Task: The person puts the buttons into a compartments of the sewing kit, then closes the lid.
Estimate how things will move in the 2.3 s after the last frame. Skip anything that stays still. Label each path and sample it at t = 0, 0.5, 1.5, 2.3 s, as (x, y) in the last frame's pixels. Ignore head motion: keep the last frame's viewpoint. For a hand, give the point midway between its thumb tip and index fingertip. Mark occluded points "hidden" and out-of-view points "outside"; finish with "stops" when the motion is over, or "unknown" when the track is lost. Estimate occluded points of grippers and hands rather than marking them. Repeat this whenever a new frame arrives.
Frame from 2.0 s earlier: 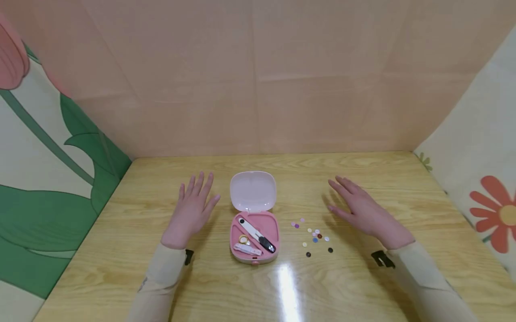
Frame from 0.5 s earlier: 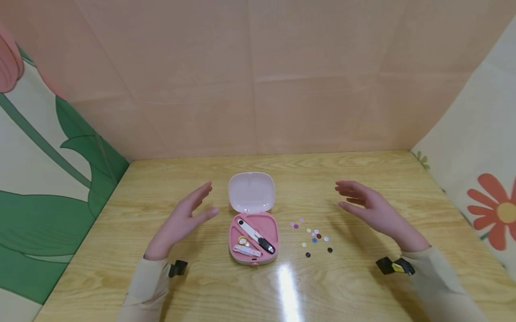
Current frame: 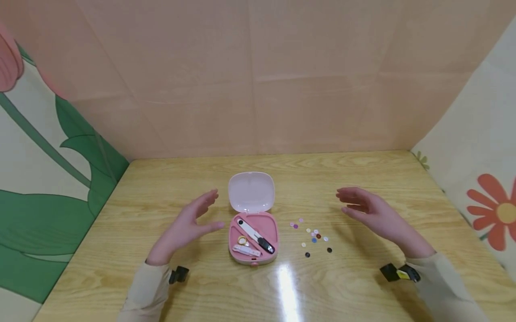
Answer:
left hand: (230, 207) (243, 224) (253, 234) (255, 232)
right hand: (350, 201) (348, 210) (343, 231) (340, 242)

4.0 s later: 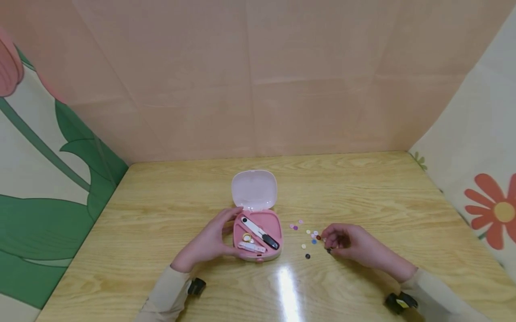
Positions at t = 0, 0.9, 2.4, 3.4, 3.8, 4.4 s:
small black button: (329, 251) (330, 252) (317, 230) (304, 223) (300, 222) (291, 224)
right hand: (337, 247) (336, 249) (326, 226) (315, 219) (311, 217) (301, 219)

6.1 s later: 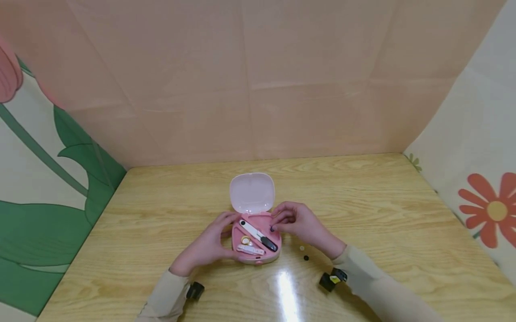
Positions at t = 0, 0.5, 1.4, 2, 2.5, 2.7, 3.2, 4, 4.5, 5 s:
right hand: (282, 223) (283, 224) (283, 223) (288, 220) (296, 219) (301, 218) (311, 222) (327, 224) (332, 226) (334, 229)

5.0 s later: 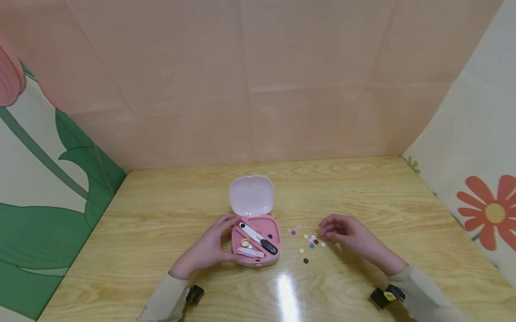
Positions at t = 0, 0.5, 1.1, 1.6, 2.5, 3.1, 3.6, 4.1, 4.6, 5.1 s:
right hand: (333, 231) (334, 233) (333, 237) (333, 238) stops

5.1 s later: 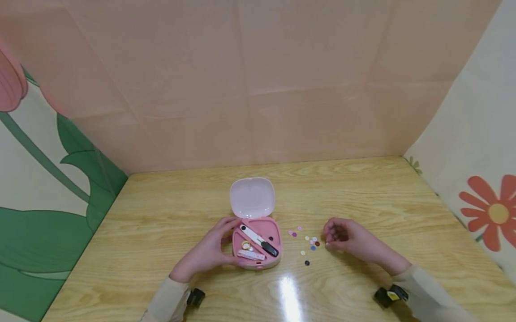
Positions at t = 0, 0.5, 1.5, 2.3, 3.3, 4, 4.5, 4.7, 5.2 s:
small white button: (327, 244) (327, 241) (319, 239) (312, 236) (307, 235) (301, 233) (296, 232) (295, 232) (291, 231)
right hand: (335, 243) (336, 240) (331, 234) (322, 231) (316, 230) (311, 229) (307, 228) (305, 227) (300, 227)

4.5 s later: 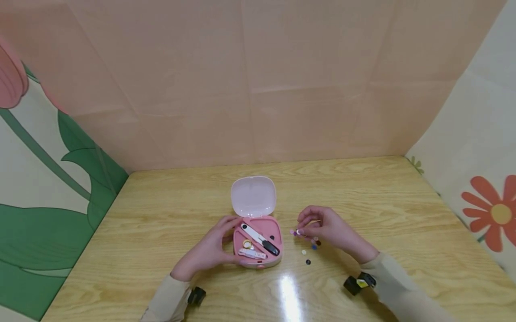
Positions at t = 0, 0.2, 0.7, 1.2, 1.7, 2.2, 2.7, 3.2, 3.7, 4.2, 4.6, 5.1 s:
small white button: (298, 232) (296, 231) (292, 230) (288, 231) (285, 230) (281, 229) (276, 226) (272, 228) (271, 229) (271, 229) stops
right hand: (309, 228) (307, 227) (301, 226) (297, 226) (294, 225) (291, 225) (287, 222) (283, 223) stops

